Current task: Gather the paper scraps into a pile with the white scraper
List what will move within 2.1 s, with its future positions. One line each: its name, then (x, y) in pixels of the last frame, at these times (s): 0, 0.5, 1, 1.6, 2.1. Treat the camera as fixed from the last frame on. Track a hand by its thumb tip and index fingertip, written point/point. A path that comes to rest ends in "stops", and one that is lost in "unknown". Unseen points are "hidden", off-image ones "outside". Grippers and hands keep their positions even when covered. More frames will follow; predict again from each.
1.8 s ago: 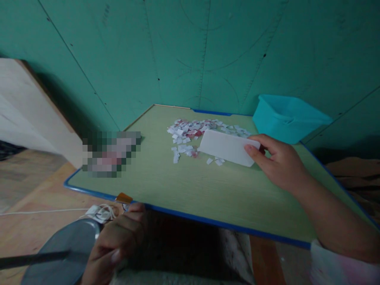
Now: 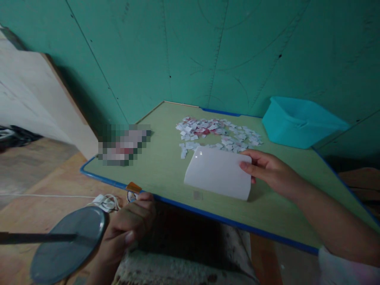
white plastic scraper: (218, 173) (214, 180) (210, 190) (258, 125) (274, 139)
right hand: (238, 162)/(236, 165) (231, 173)/(232, 177) (229, 182)/(230, 187) (274, 132)/(275, 129) (296, 130)/(296, 129)

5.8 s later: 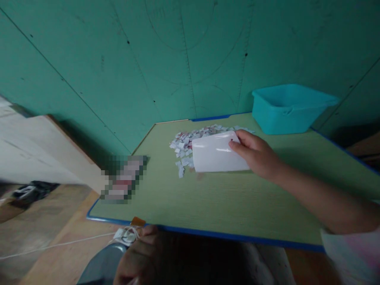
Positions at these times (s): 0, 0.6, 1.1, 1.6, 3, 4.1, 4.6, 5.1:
white plastic scraper: (220, 153) (214, 156) (214, 155) (206, 169) (205, 178) (222, 152) (226, 156) (234, 149)
small bunch of pink paper scraps: (201, 175) (203, 184) (201, 185) (199, 207) hidden hidden hidden hidden
pink paper scrap: hidden hidden hidden hidden hidden hidden (202, 174) (204, 182)
right hand: (229, 142)/(231, 147) (224, 147)/(227, 151) (223, 149)/(226, 150) (220, 167)/(220, 163) (217, 172)/(215, 169) (235, 149)/(240, 154) (237, 148)/(244, 153) (244, 138)/(248, 144)

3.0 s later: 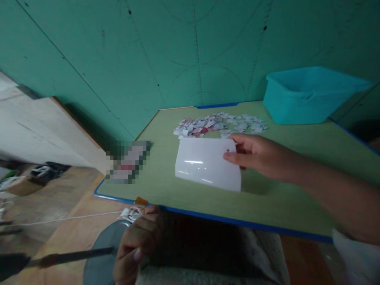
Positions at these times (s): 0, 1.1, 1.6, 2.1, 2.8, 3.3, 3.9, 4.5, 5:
white plastic scraper: (208, 163) (229, 139) (232, 142) (242, 136) (230, 146) (214, 177) (212, 182) (209, 191) (214, 166)
pink paper scrap: hidden hidden (205, 161) (207, 168) (207, 170) (201, 204) (200, 206) (198, 217) hidden
left hand: (140, 257)/(147, 260) (146, 250)/(152, 268) (142, 255)/(146, 267) (145, 249)/(144, 265) (143, 257)/(151, 265) (142, 253)/(145, 259) (146, 254)/(153, 258) (146, 254)/(146, 262) (145, 252)/(148, 266)
right hand: (222, 157)/(220, 155) (243, 135)/(248, 141) (246, 133)/(252, 140) (254, 123)/(258, 131) (241, 139)/(242, 140) (229, 168)/(232, 170) (226, 176)/(230, 178) (225, 187)/(230, 186) (232, 160)/(236, 161)

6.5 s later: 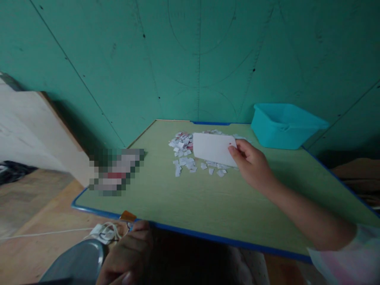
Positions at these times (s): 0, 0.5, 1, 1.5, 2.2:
white plastic scraper: (216, 149) (221, 158) (222, 175) (208, 182) (203, 194)
left hand: (145, 277)/(147, 284) (134, 278)/(133, 280) (134, 276)/(132, 280) (133, 280)/(132, 280) outside
right hand: (229, 148)/(228, 152) (234, 148)/(234, 154) (231, 155)/(232, 159) (223, 175)/(226, 175) (218, 187)/(224, 186)

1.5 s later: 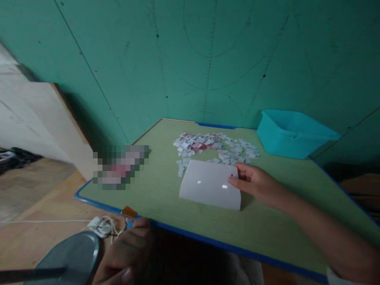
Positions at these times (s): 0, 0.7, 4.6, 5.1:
white plastic scraper: (211, 184) (206, 196) (221, 177) (219, 179)
pink paper scrap: hidden hidden (202, 195) (200, 213)
small bunch of white paper scraps: hidden hidden (187, 186) (182, 207)
left hand: (132, 277)/(130, 277) outside (132, 281)/(136, 279) outside
right hand: (227, 179)/(230, 179) (222, 190)/(228, 190) (237, 173)/(237, 173) (238, 175)/(236, 176)

